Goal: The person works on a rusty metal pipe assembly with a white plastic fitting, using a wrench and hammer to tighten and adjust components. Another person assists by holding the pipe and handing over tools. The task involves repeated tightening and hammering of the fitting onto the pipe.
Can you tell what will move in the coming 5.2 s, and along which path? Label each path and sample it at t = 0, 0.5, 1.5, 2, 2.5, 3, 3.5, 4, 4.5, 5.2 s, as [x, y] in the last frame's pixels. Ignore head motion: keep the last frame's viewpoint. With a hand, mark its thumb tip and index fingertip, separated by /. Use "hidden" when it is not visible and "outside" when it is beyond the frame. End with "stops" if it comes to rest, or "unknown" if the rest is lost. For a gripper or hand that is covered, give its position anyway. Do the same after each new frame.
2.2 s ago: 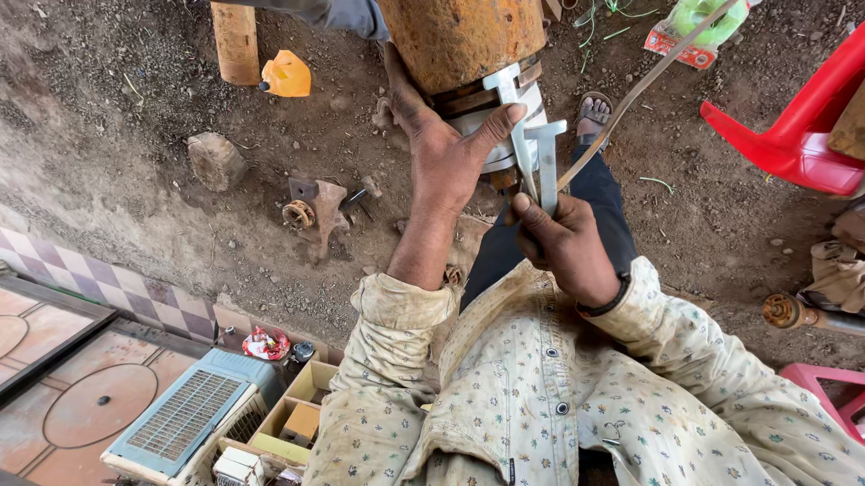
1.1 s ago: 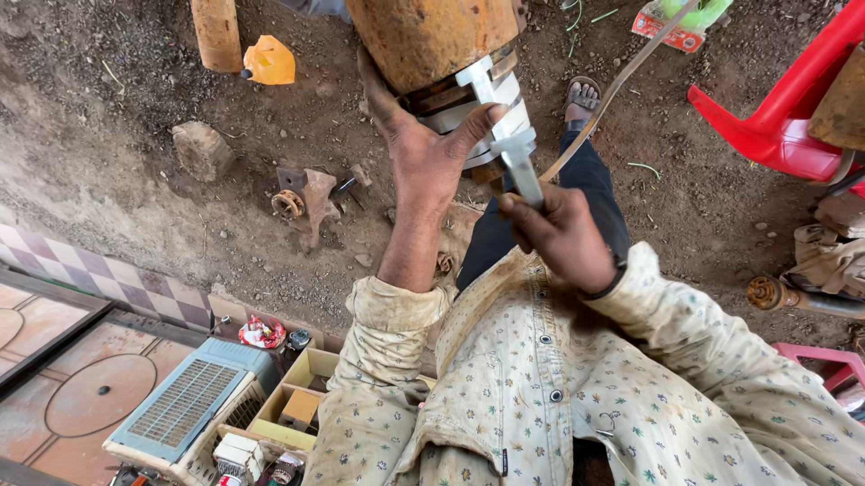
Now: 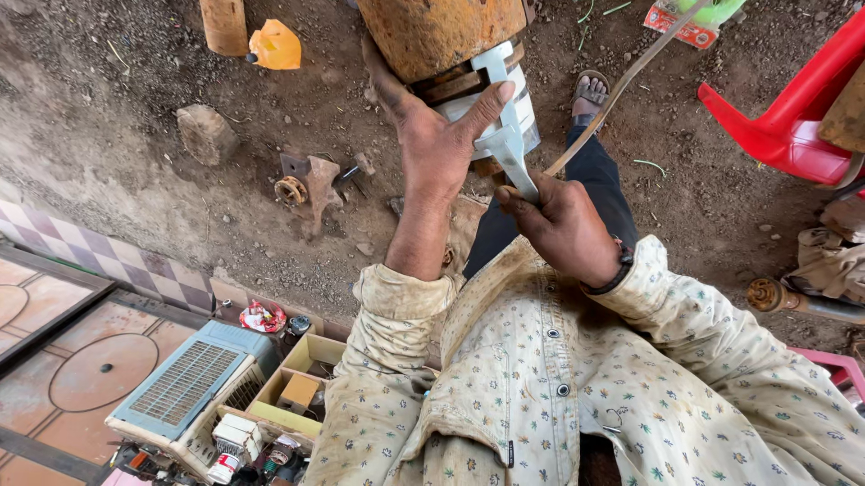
T-shaped flat metal key: [507, 108] [509, 111] [481, 98] [461, 95] [467, 97] [513, 72] [524, 68] [515, 68] [498, 78] [510, 75]
T-shaped flat metal key: [520, 178] [519, 185] [509, 156] [491, 151] [507, 129] [643, 140] [612, 152] [648, 94] [584, 63] [566, 62]
left hand: [506, 98]/[367, 43] [516, 103]/[369, 50] [464, 178]/[436, 162] [482, 191]/[484, 171] [495, 171]/[497, 159] [532, 140]/[541, 138] [541, 135]/[551, 127] [537, 132]/[541, 129] [524, 139]/[531, 137] [534, 145]/[537, 142]
right hand: [503, 196]/[508, 203] [506, 210]/[508, 211] [497, 180]/[493, 168] [491, 175]/[491, 152] [528, 161]/[519, 146] [628, 159]/[602, 164] [594, 173]/[575, 172] [633, 118]/[606, 120] [586, 96]/[567, 93] [578, 83]/[556, 96]

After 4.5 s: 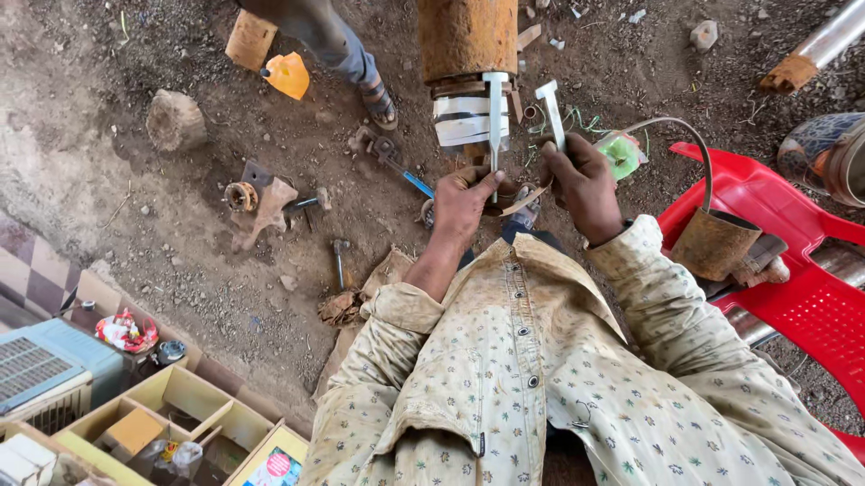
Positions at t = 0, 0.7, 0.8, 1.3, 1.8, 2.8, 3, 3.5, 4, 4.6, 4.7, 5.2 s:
T-shaped flat metal key: [495, 124] [504, 125] [502, 126] [494, 125] [488, 125] [509, 106] [516, 85] [557, 208] [454, 270] [520, 277] [537, 271] [530, 300]
T-shaped flat metal key: [557, 127] [547, 121] [550, 120] [559, 126] [562, 126] [589, 109] [619, 126] [634, 181] [638, 243] [678, 295] [695, 292] [771, 271]
left hand: [501, 174]/[505, 176] [507, 180]/[508, 181] [503, 178]/[507, 181] [499, 181]/[505, 182] [494, 179]/[500, 184] [520, 154]/[528, 153] [535, 130]/[535, 120] [527, 249]/[532, 240] [441, 314]/[442, 297] [507, 322]/[509, 310] [526, 319]/[524, 305] [538, 343]/[532, 324]
right hand: [554, 147]/[540, 146] [551, 136]/[533, 144] [554, 136]/[535, 144] [564, 142]/[545, 149] [567, 143]/[548, 151] [598, 125]/[573, 149] [626, 118]/[606, 146] [648, 161]/[625, 182] [627, 254]/[627, 258] [680, 289]/[663, 288] [697, 285]/[677, 283] [770, 262]/[755, 266]

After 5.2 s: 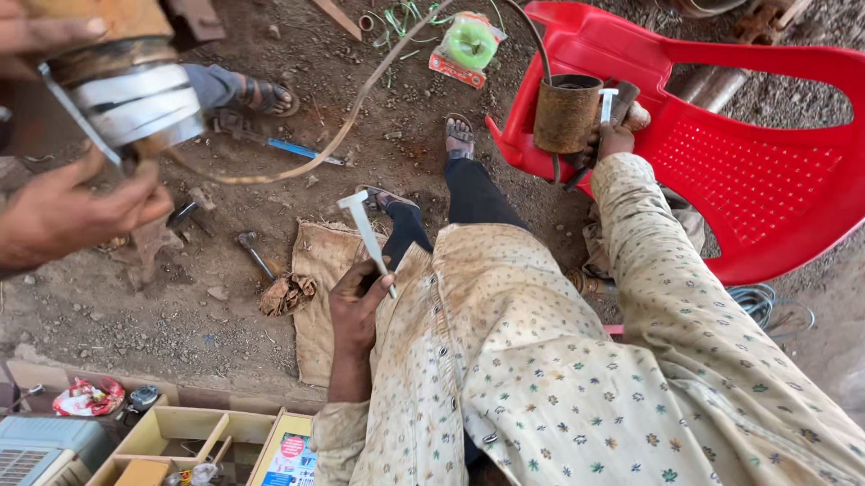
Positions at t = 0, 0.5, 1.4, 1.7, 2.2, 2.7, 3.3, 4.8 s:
T-shaped flat metal key: [369, 240] [414, 227] [410, 197] [401, 194] [320, 255] [235, 343] [168, 363] hidden
T-shaped flat metal key: [605, 116] [608, 74] [603, 79] [593, 93] hidden hidden hidden hidden
metal-handled hammer: [258, 259] [258, 259] [258, 259] [258, 259] [258, 259] [258, 259] [119, 194] outside
left hand: [390, 278]/[382, 262] [426, 267]/[422, 259] [415, 237]/[426, 224] [418, 242]/[422, 224] [364, 275]/[351, 266] [233, 345]/[244, 326] [185, 356]/[200, 352] [251, 134]/[252, 131]
right hand: [602, 108]/[591, 117] [589, 85]/[582, 81] [611, 82]/[608, 96] [610, 70]/[623, 71] [412, 23]/[405, 29] [181, 264]/[101, 244] [118, 253]/[111, 214] outside

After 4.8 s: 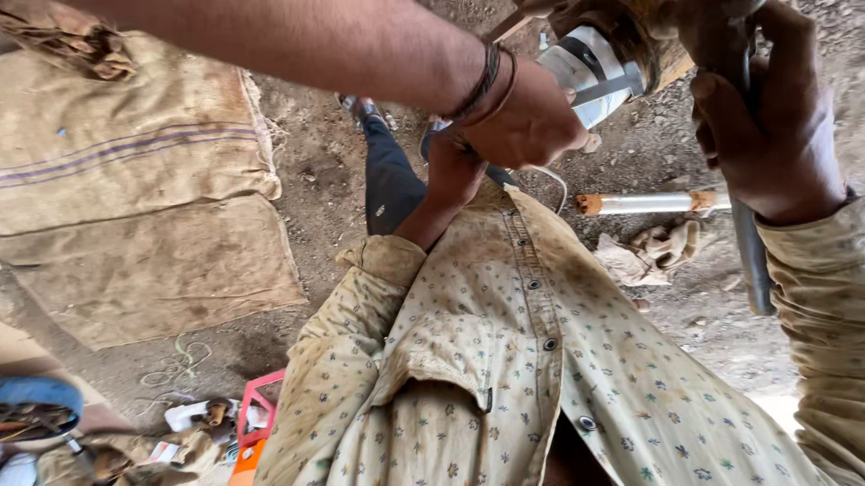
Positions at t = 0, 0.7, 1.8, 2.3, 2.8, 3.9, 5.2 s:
T-shaped flat metal key: hidden hidden hidden [484, 137] [510, 128] [529, 143] [521, 150]
metal-handled hammer: [741, 155] [737, 159] [710, 133] [686, 144] [706, 144] [712, 140] [679, 156]
left hand: [498, 140]/[498, 139] [495, 122]/[493, 126] [504, 143]/[491, 151] [501, 137]/[487, 134] [514, 121]/[520, 106] [528, 135]/[535, 107] [533, 134]/[530, 109]
right hand: [721, 87]/[743, 40] [729, 105]/[772, 43] [679, 70]/outside [643, 78]/[662, 3] [660, 84]/[676, 15] [671, 87]/[702, 4] [683, 127]/[742, 63]

